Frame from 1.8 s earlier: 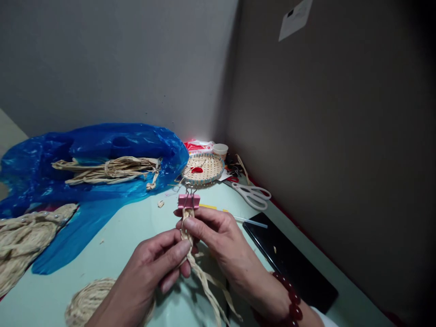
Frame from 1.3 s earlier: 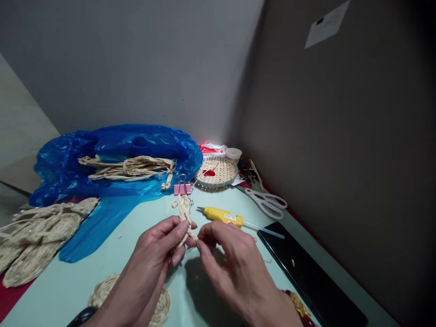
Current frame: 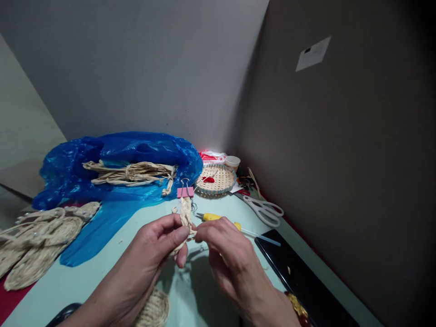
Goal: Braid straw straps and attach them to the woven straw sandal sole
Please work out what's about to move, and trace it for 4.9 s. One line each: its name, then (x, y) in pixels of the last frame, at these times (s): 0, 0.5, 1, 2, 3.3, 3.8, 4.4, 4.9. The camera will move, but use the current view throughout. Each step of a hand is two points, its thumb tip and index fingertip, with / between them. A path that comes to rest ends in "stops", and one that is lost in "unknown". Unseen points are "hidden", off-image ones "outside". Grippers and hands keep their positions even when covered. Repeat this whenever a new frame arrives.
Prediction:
braided straw strap with pink binder clip: (186, 221) (185, 217) (187, 216) (192, 227) (211, 245) (203, 230) (196, 234) (196, 238)
left hand: (197, 225)/(197, 230) (195, 221)/(192, 233) (198, 224)/(193, 231) (201, 240)/(196, 236) (213, 251)/(205, 277) (203, 240)/(199, 254) (197, 241)/(186, 257) (198, 242)/(194, 253)
right hand: (212, 245)/(194, 245) (202, 250)/(194, 256) (200, 253)/(193, 260) (204, 236)/(200, 241) (215, 222)/(215, 233) (194, 246)/(197, 248) (191, 249)/(194, 242) (193, 251)/(196, 240)

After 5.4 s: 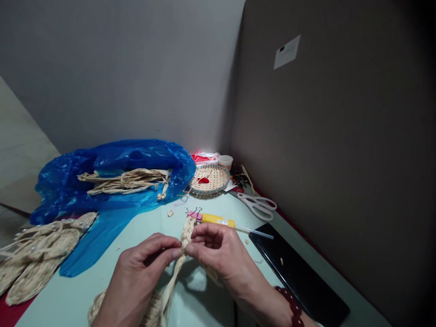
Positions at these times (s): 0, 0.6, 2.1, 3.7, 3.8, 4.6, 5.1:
braided straw strap with pink binder clip: (186, 239) (185, 237) (180, 237) (134, 319) (137, 316) (134, 312) (113, 308)
woven straw sandal sole: (138, 311) (138, 311) (138, 311) (138, 311) (138, 311) (138, 311) outside
left hand: (181, 248)/(180, 252) (185, 254)/(190, 249) (183, 243)/(185, 236) outside outside outside (100, 326)/(92, 317)
right hand: (178, 254)/(188, 243) (186, 251)/(183, 248) (175, 260)/(183, 246) (158, 283)/(151, 278) (157, 282)/(151, 277) (157, 276)/(153, 276) (142, 297)/(147, 302)

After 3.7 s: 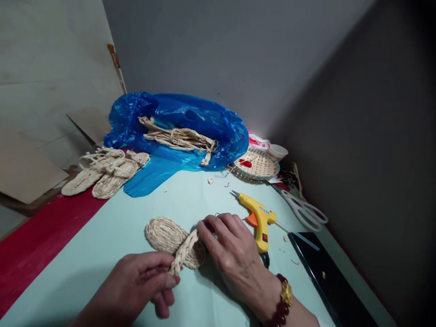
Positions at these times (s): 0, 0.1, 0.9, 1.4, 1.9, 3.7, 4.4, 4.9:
braided straw strap with pink binder clip: (184, 251) (184, 249) (185, 246) (166, 234) (188, 238) (241, 216) (236, 224) (236, 224)
woven straw sandal sole: (174, 242) (174, 242) (174, 242) (174, 250) (192, 260) stops
left hand: (181, 274)/(177, 282) (182, 271)/(179, 270) (175, 267)/(165, 260) (157, 242)/(150, 232) (172, 251)/(177, 230) (228, 239)/(224, 250) (231, 231)/(217, 230) (230, 231)/(223, 229)
right hand: (209, 234)/(198, 226) (205, 232)/(196, 226) (209, 228)/(200, 226) (187, 237)/(190, 242) (219, 234)/(212, 231) (238, 220)/(236, 225) (231, 232)/(228, 238) (234, 229)/(228, 231)

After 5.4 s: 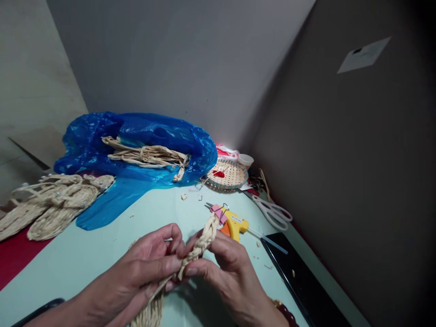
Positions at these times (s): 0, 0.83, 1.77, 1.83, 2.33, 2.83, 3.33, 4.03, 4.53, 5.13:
braided straw strap with pink binder clip: (200, 246) (202, 237) (203, 237) (204, 237) (191, 238) (190, 234) (196, 225) (166, 241) (184, 262) (181, 258)
left hand: (194, 256)/(178, 254) (193, 247)/(192, 252) unknown
right hand: (185, 263)/(173, 259) (194, 247)/(192, 258) (195, 243)/(197, 251) (195, 243)/(200, 253) (184, 257)/(186, 249) (185, 253)/(170, 270) (204, 253)/(186, 266) (214, 241)/(206, 253) (198, 260)/(192, 271) (197, 253)/(193, 253)

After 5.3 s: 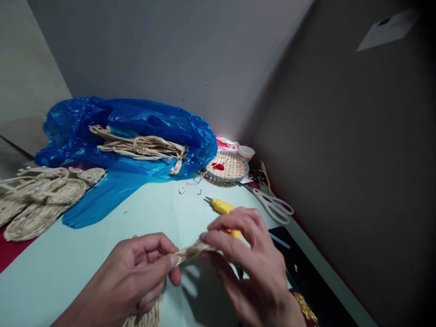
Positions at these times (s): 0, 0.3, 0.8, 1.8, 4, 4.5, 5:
braided straw strap with pink binder clip: (181, 257) (181, 255) (179, 258) (185, 271) (186, 248) (169, 239) (150, 229)
left hand: (193, 249)/(177, 266) (194, 250)/(178, 273) (189, 250)/(178, 277) (194, 268)/(181, 286) unknown
right hand: (210, 252)/(198, 245) (201, 267)/(184, 262) (199, 262)/(192, 264) (193, 265)/(193, 272) (186, 253)/(193, 255) unknown

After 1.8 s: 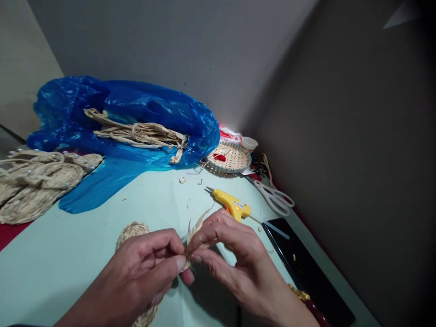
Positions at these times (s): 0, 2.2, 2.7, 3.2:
braided straw strap with pink binder clip: (187, 257) (188, 235) (170, 226) (150, 215)
right hand: (195, 252)/(195, 258) (187, 240)/(195, 243) unknown

